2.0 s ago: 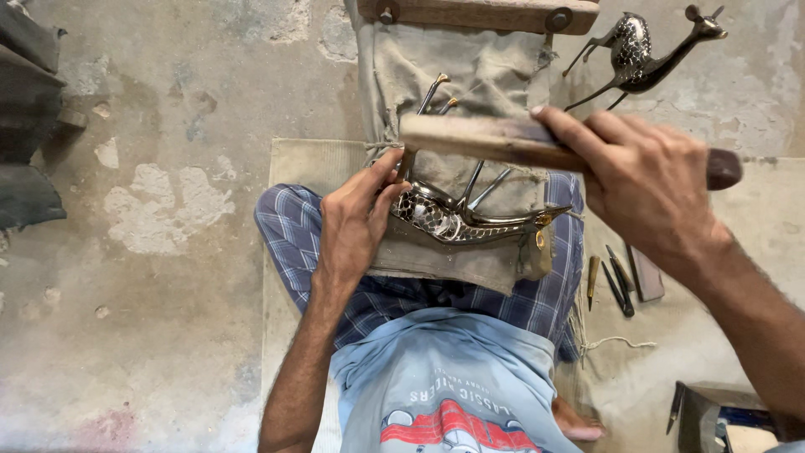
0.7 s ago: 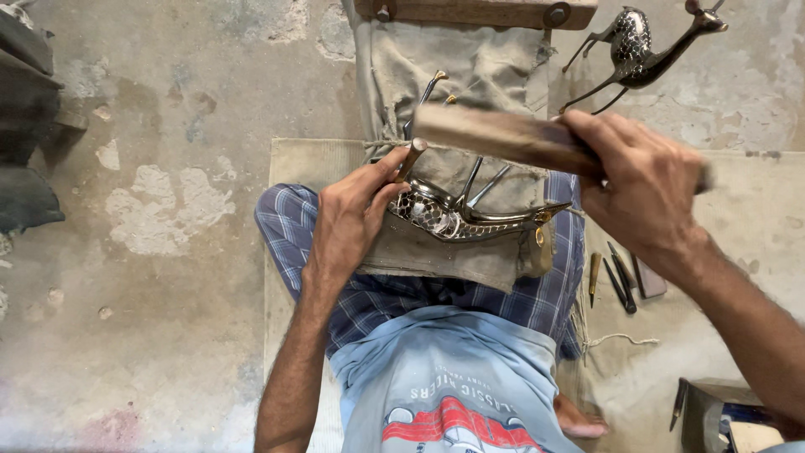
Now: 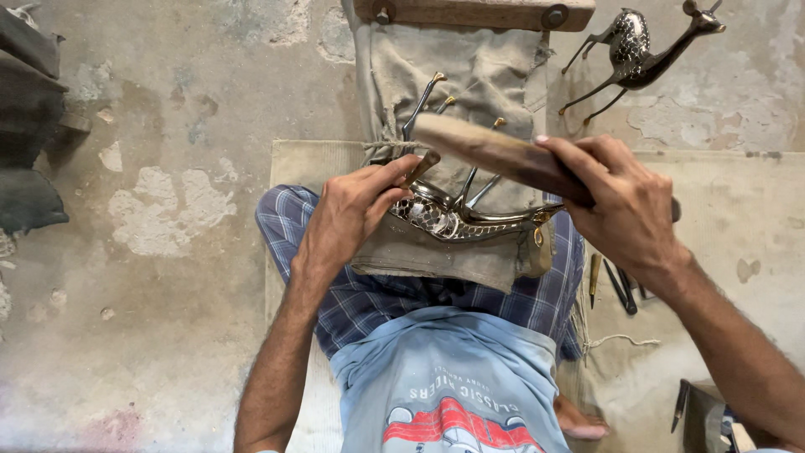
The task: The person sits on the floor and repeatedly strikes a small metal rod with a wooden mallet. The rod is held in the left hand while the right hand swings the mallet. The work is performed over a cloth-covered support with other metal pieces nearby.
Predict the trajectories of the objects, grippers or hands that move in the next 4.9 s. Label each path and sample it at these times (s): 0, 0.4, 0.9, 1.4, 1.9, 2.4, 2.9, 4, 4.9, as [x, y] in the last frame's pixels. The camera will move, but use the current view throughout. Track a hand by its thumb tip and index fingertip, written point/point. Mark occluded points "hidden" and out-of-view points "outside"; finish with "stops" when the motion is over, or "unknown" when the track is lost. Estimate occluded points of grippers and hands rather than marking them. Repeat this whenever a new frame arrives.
long wooden mallet stick: [548, 169] [564, 160] [569, 161] [559, 163] [565, 170] [564, 175] [562, 144] [584, 126] [587, 172]
small metal chisel rod: [420, 170] [421, 167] [422, 168] [422, 169] [424, 164] [424, 169] [423, 148] [434, 153] [422, 158]
left hand: [409, 194]/[416, 152] [406, 195]/[418, 154] [409, 196]/[420, 153] [409, 197]/[423, 154] [411, 195]/[419, 150] [408, 197]/[419, 158] [422, 181]/[421, 135] [423, 186]/[435, 137] [419, 185]/[425, 142]
right hand: [564, 190]/[552, 136] [565, 190]/[573, 140] [568, 195]/[574, 146] [575, 181]/[572, 143] [581, 186]/[571, 149] [582, 190]/[567, 153] [578, 188]/[578, 128] [581, 182]/[596, 105] [605, 201]/[580, 134]

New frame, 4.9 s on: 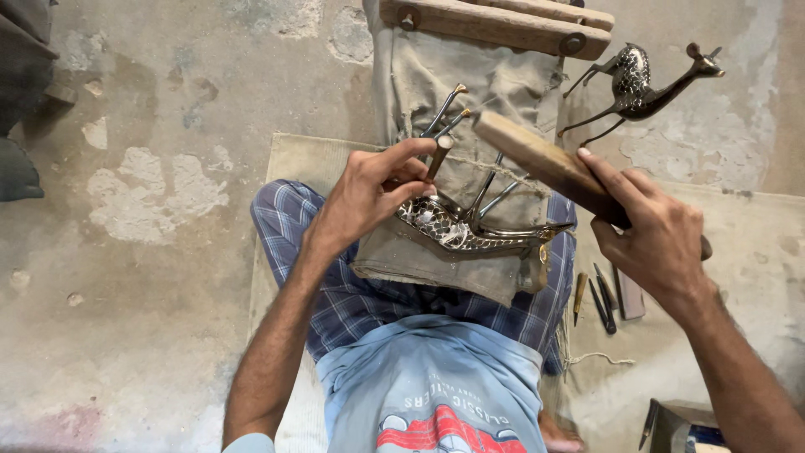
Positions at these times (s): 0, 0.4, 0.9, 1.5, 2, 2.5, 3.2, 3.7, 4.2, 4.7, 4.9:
long wooden mallet stick: [589, 187] [571, 183] [598, 179] [597, 172] [599, 177] [607, 182] [595, 188] [608, 173] [603, 179] [603, 185] [604, 193]
small metal chisel rod: [436, 161] [444, 176] [441, 175] [445, 176] stops
left hand: [430, 187]/[442, 146] [430, 200]/[445, 158] [429, 200]/[445, 161] [431, 201]/[448, 160] [431, 202]/[447, 159] [431, 202]/[448, 162] [430, 201]/[450, 163] [431, 201]/[451, 162] [431, 199]/[451, 160] [431, 200]/[453, 161] [433, 197]/[453, 153]
right hand: [602, 216]/[587, 152] [588, 218]/[581, 160] [609, 196]/[590, 151] [612, 195]/[603, 140] [608, 188]/[595, 143] [617, 186]/[591, 153] [608, 201]/[580, 154] [616, 185]/[617, 138] [621, 188]/[611, 146] [613, 192]/[609, 143] [621, 207]/[581, 162]

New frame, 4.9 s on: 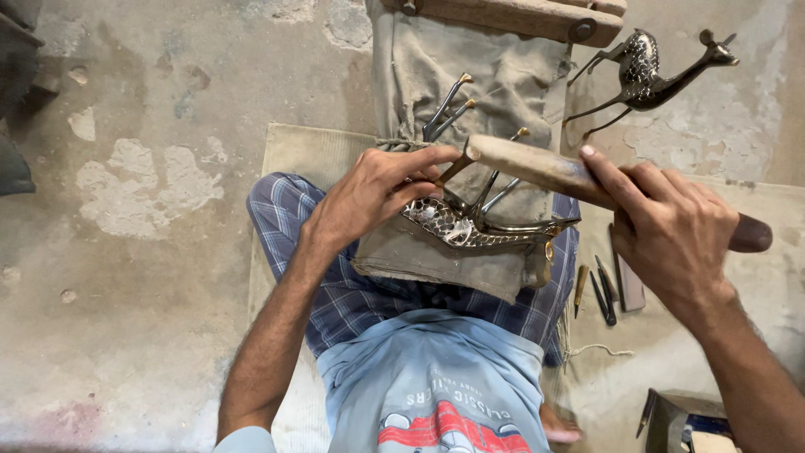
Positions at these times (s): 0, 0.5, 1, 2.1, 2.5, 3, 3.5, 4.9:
long wooden mallet stick: [614, 190] [612, 178] [611, 184] [617, 177] [612, 175] [736, 250] [650, 229] [400, 222]
small metal chisel rod: [454, 170] [454, 171] [456, 167] [454, 169] [461, 168] [333, 161] [317, 212] [329, 209]
left hand: [438, 194]/[459, 148] [438, 194]/[459, 151] [440, 193]/[460, 147] [439, 191]/[461, 145] [442, 192]/[463, 149] [354, 185]/[330, 147] [335, 229]/[310, 195] [355, 222]/[322, 196]
right hand: [630, 204]/[592, 159] [627, 183]/[600, 147] [626, 192]/[600, 145] [636, 185]/[603, 147] [621, 207]/[630, 147] [624, 267]/[663, 252] [606, 277]/[616, 255] [460, 249]/[340, 187]

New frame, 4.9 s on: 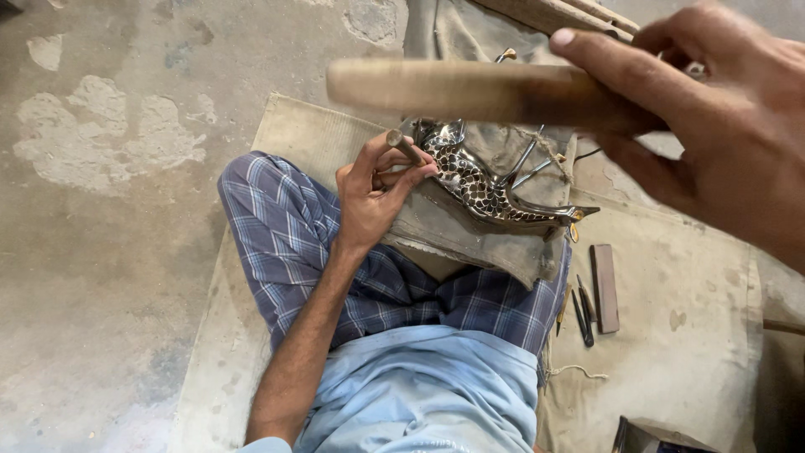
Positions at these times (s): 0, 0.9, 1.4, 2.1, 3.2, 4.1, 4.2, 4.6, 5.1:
long wooden mallet stick: [572, 98] [577, 117] [571, 118] [574, 131] [567, 138] [635, 132] [637, 124] [621, 129] [603, 136]
small metal chisel rod: [407, 150] [412, 161] [420, 170] hidden hidden [385, 120] [400, 124] [401, 118] [427, 155]
left hand: [425, 168]/[408, 134] [426, 170]/[413, 146] [422, 172]/[412, 150] [419, 176]/[408, 154] [418, 179]/[403, 175] [411, 152]/[375, 94] [418, 155]/[388, 96] [419, 153]/[395, 98] [431, 177]/[427, 134]
right hand: [599, 136]/[558, 47] [611, 117]/[546, 81] [630, 134]/[571, 60] [619, 136]/[544, 95] [604, 137]/[545, 97] [663, 179]/[660, 100] [654, 171]/[659, 95] [658, 177]/[664, 102] [644, 177]/[621, 121]

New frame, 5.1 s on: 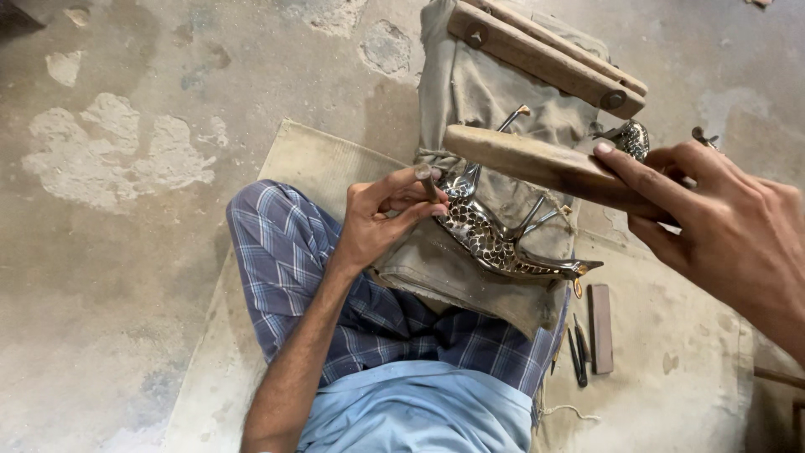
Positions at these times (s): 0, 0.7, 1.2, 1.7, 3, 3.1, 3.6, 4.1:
long wooden mallet stick: [597, 180] [586, 157] [583, 153] [582, 154] [587, 171] [582, 179] [585, 166] [568, 124]
left hand: [433, 209]/[431, 168] [432, 202]/[429, 164] [430, 204]/[426, 165] [428, 207]/[428, 170] [426, 208]/[434, 180] [427, 207]/[434, 190] [428, 201]/[423, 162] [432, 203]/[424, 159]
right hand: [636, 221]/[615, 167] [635, 179]/[595, 120] [624, 180]/[589, 120] [618, 186]/[585, 108] [631, 208]/[594, 130] [638, 202]/[593, 144] [629, 198]/[589, 140] [623, 142]/[566, 84]

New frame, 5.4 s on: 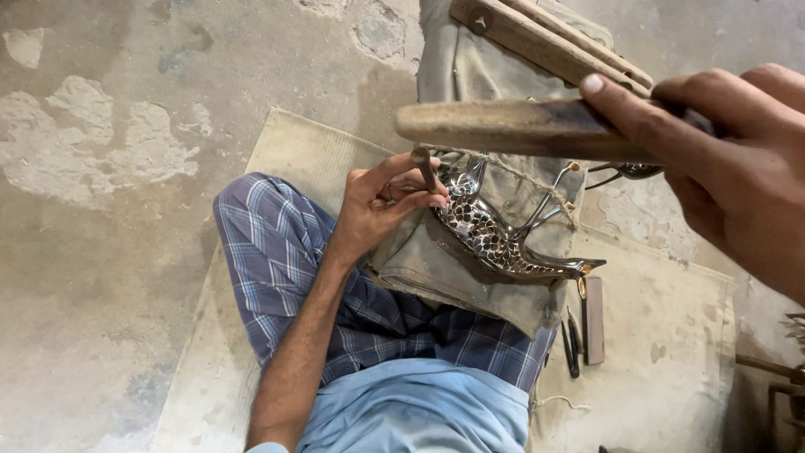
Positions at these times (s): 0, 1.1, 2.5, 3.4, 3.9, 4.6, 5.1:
long wooden mallet stick: [597, 131] [596, 144] [604, 153] [653, 46] [610, 121] [599, 76] [597, 122]
right hand: [650, 145]/[597, 76] [645, 160]/[596, 98] [663, 177]/[612, 119] [665, 98]/[615, 5] [653, 147]/[609, 82] [653, 121]/[599, 40] [627, 138]/[574, 87]

